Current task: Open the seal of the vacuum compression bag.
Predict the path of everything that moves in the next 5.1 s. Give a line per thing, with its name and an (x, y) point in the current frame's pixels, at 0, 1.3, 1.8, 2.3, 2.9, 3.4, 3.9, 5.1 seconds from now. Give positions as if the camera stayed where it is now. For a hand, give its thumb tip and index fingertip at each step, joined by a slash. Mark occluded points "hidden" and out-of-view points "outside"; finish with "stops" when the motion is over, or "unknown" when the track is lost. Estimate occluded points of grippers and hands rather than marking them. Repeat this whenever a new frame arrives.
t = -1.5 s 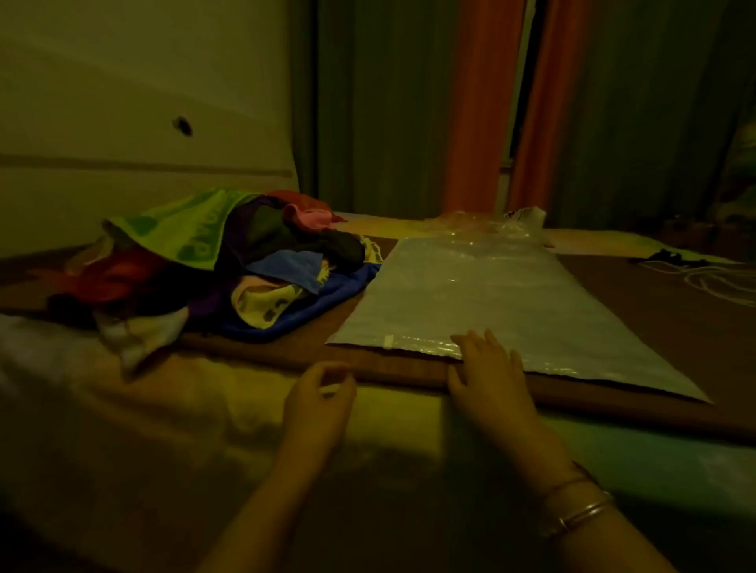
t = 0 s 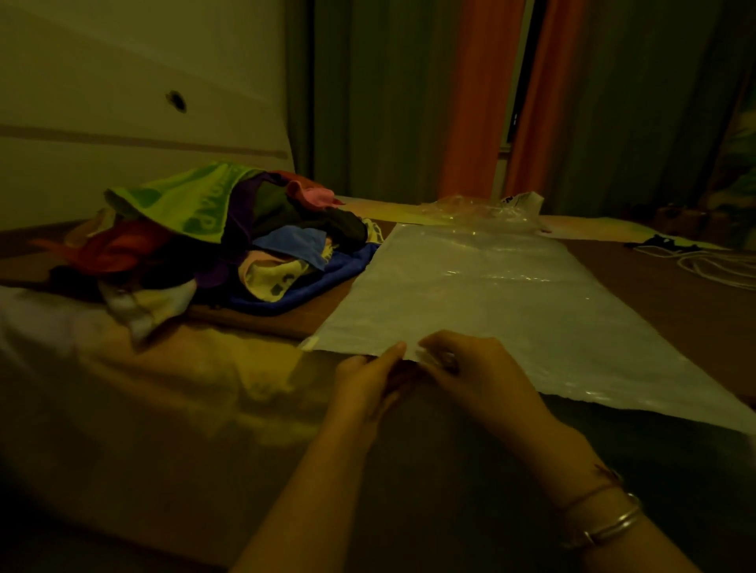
translucent vacuum compression bag: (490, 307) (500, 307) (497, 312) (497, 314) (512, 324) (511, 315) (500, 323) (483, 319)
left hand: (409, 349)/(406, 356) (426, 352)/(429, 354) (431, 356)/(428, 360) (427, 365)/(423, 365) (431, 351)/(426, 369) (412, 383)/(415, 386) (385, 345)/(390, 353) (383, 363)/(378, 367)
right hand: (417, 355)/(413, 337) (440, 349)/(434, 351) (441, 359)/(435, 356) (432, 353)/(432, 349) (437, 353)/(434, 357) (444, 321)/(446, 320) (420, 365)/(424, 330) (498, 313)/(494, 327)

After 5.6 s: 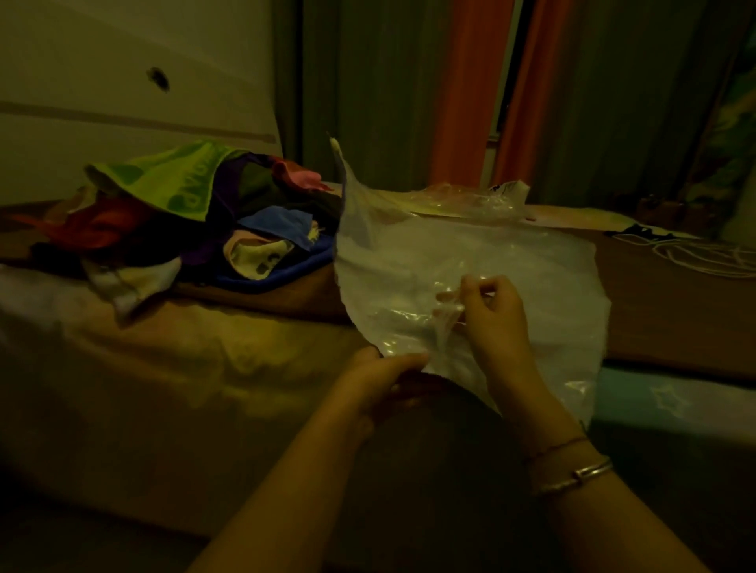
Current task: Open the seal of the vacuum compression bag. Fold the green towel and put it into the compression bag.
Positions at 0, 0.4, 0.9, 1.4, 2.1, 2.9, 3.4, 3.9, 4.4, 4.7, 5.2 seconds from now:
translucent vacuum compression bag: (472, 295) (454, 287) (412, 277) (424, 275) (416, 274) (503, 289) (517, 298) (523, 293) (505, 276) (486, 269) (477, 266)
green lettered towel: (170, 178) (170, 178) (170, 178) (170, 178) (170, 178) (170, 178) (170, 178) (170, 178) (170, 178) (170, 178) (154, 174)
left hand: (431, 352)/(412, 351) (408, 334)/(393, 324) (419, 324)/(417, 344) (425, 340)/(423, 347) (382, 316)/(354, 285) (382, 304)/(374, 295) (411, 315)/(386, 255) (398, 305)/(388, 254) (375, 317)/(402, 310) (276, 305)/(302, 290) (89, 281)/(109, 263)
right hand: (462, 275)/(462, 283) (433, 322)/(441, 328) (471, 276)/(464, 286) (435, 319)/(441, 340) (497, 302)/(499, 293) (449, 309)/(472, 269) (421, 339)/(419, 322) (490, 347)/(474, 328) (477, 323)/(474, 299) (374, 302)/(365, 298) (181, 241)/(171, 227)

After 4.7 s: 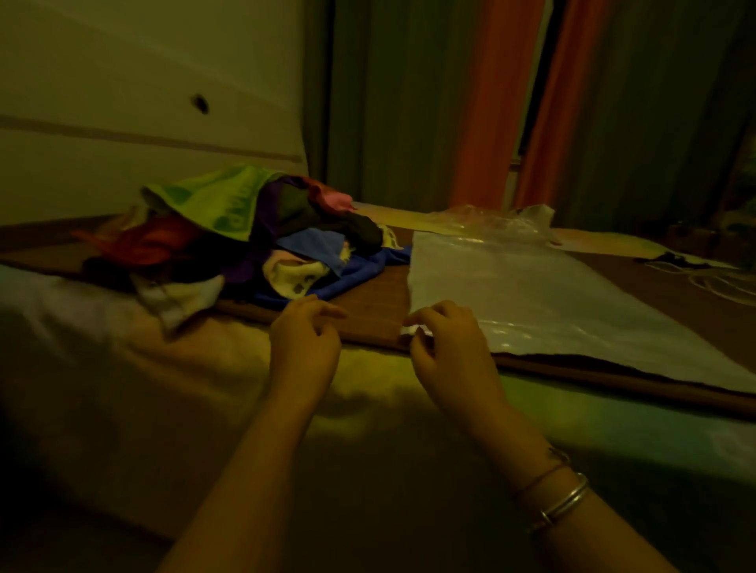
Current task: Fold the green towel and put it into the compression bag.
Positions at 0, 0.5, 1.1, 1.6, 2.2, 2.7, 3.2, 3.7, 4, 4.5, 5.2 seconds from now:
green lettered towel: (219, 200) (204, 196) (214, 202) (257, 232) (298, 243) (291, 284) (322, 308) (324, 359) (284, 342) (273, 348) (228, 355)
left hand: (318, 327)/(343, 313) (142, 297)/(161, 280) (193, 290)/(177, 239) (313, 283)/(312, 281) (351, 320)/(330, 272) (239, 252)/(229, 233) (304, 323)/(315, 307) (303, 278)/(311, 261) (259, 277)/(262, 264) (242, 275)/(244, 276) (214, 293)/(207, 296)
right hand: (416, 329)/(406, 323) (225, 260)/(215, 247) (308, 231)/(300, 220) (333, 294)/(348, 257) (349, 275)/(348, 279) (339, 360)/(343, 349) (325, 310)/(332, 304) (343, 320)/(382, 291) (371, 308)/(381, 306) (328, 329)/(333, 319) (300, 309)/(304, 318)

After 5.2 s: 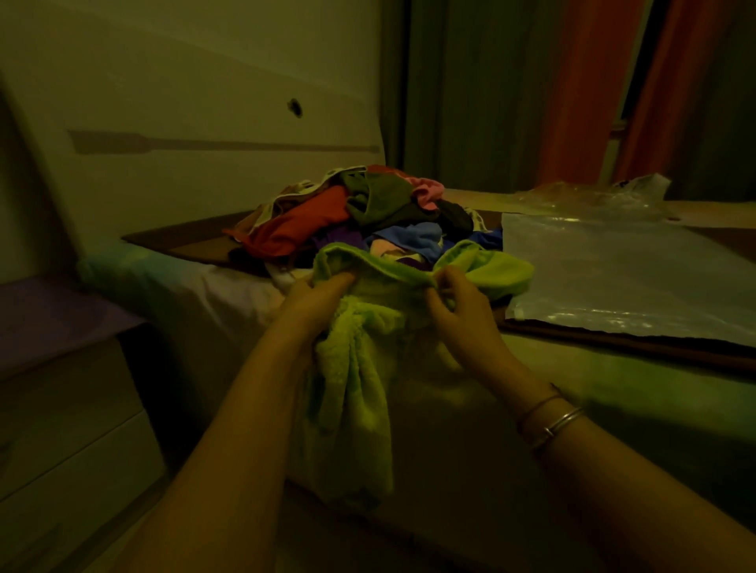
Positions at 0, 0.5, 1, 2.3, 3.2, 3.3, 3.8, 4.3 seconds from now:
green lettered towel: (366, 325) (360, 303) (479, 353) (474, 387) (460, 411) (469, 405) (493, 411) (439, 411)
left hand: (356, 272)/(345, 276) (287, 273)/(283, 277) (471, 267)/(482, 281) (461, 287)/(464, 273) (460, 298)/(453, 307) (460, 300)/(456, 308) (459, 288)/(466, 289) (425, 275)/(422, 268)
right hand: (423, 286)/(426, 295) (483, 288)/(486, 301) (486, 267)/(483, 262) (494, 333)/(475, 296) (483, 300)/(482, 325) (484, 287)/(486, 311) (476, 274)/(478, 284) (479, 402)/(467, 390)

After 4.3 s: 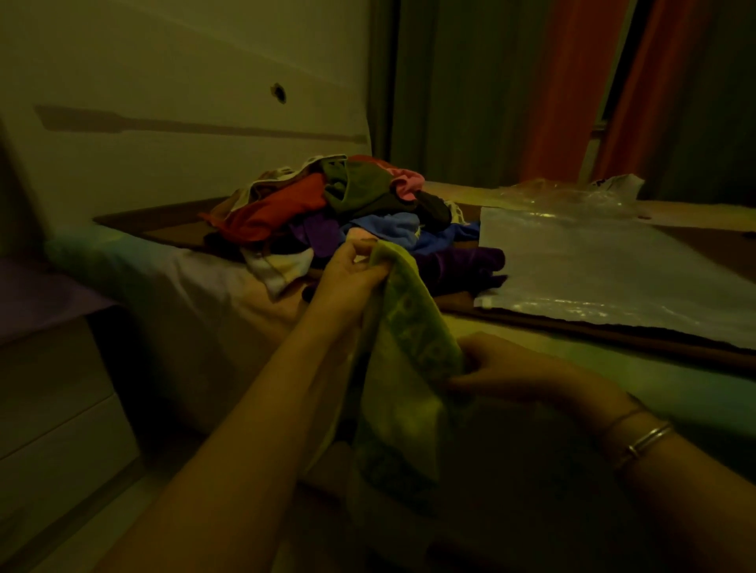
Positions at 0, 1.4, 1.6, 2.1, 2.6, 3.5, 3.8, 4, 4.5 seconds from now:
green lettered towel: (399, 390) (364, 408) (374, 400) (429, 403) (465, 422) (427, 404) (461, 384) (469, 390) (435, 386)
left hand: (390, 261)/(387, 253) (257, 286)/(266, 269) (271, 278)/(272, 261) (321, 268)/(317, 269) (461, 278)/(454, 280) (413, 265)/(413, 252) (405, 261)/(404, 253) (409, 260)/(406, 252) (405, 253)/(399, 246)
right hand: (439, 382)/(428, 371) (483, 353)/(469, 340) (491, 346)/(485, 317) (539, 322)/(556, 325) (467, 307)/(465, 297) (484, 337)/(484, 326) (501, 303)/(523, 299) (524, 284)/(544, 290) (493, 326)/(482, 312)

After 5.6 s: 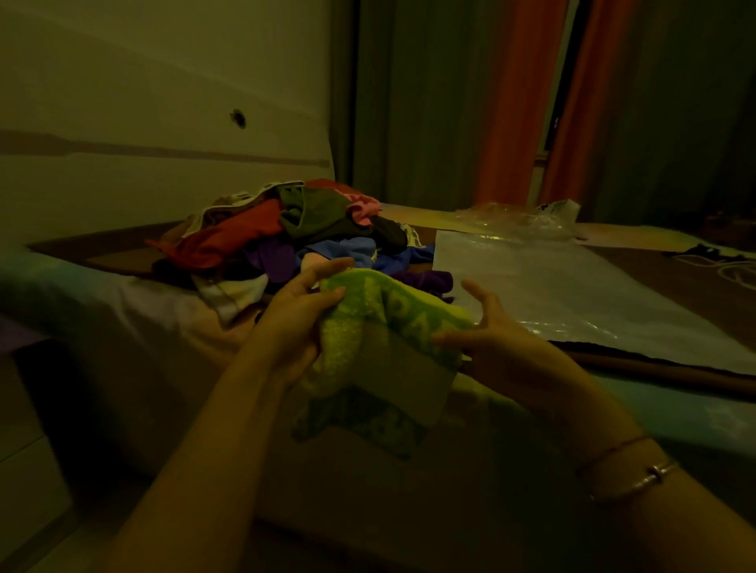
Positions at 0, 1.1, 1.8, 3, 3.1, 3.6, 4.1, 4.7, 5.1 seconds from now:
translucent vacuum compression bag: (543, 292) (543, 292) (555, 287) (631, 306) (636, 309) (611, 340) (608, 328) (657, 366) (640, 348)
green lettered towel: (380, 354) (521, 361) (687, 364) (614, 333) (617, 337) (539, 348) (497, 323) (578, 346) (541, 306)
left hand: (347, 287)/(355, 261) (477, 300)/(476, 301) (503, 312)/(511, 300) (503, 345)/(551, 341) (510, 345)/(538, 347) (464, 320)/(439, 306) (472, 299)/(455, 306) (544, 306)/(491, 296) (528, 314)/(502, 303)
right hand: (433, 344)/(452, 279) (566, 334)/(548, 325) (726, 318)/outside (534, 306)/(554, 295) (560, 302)/(570, 298) (492, 315)/(499, 326) (486, 349)/(490, 324) (555, 369)/(549, 315) (509, 314)/(507, 278)

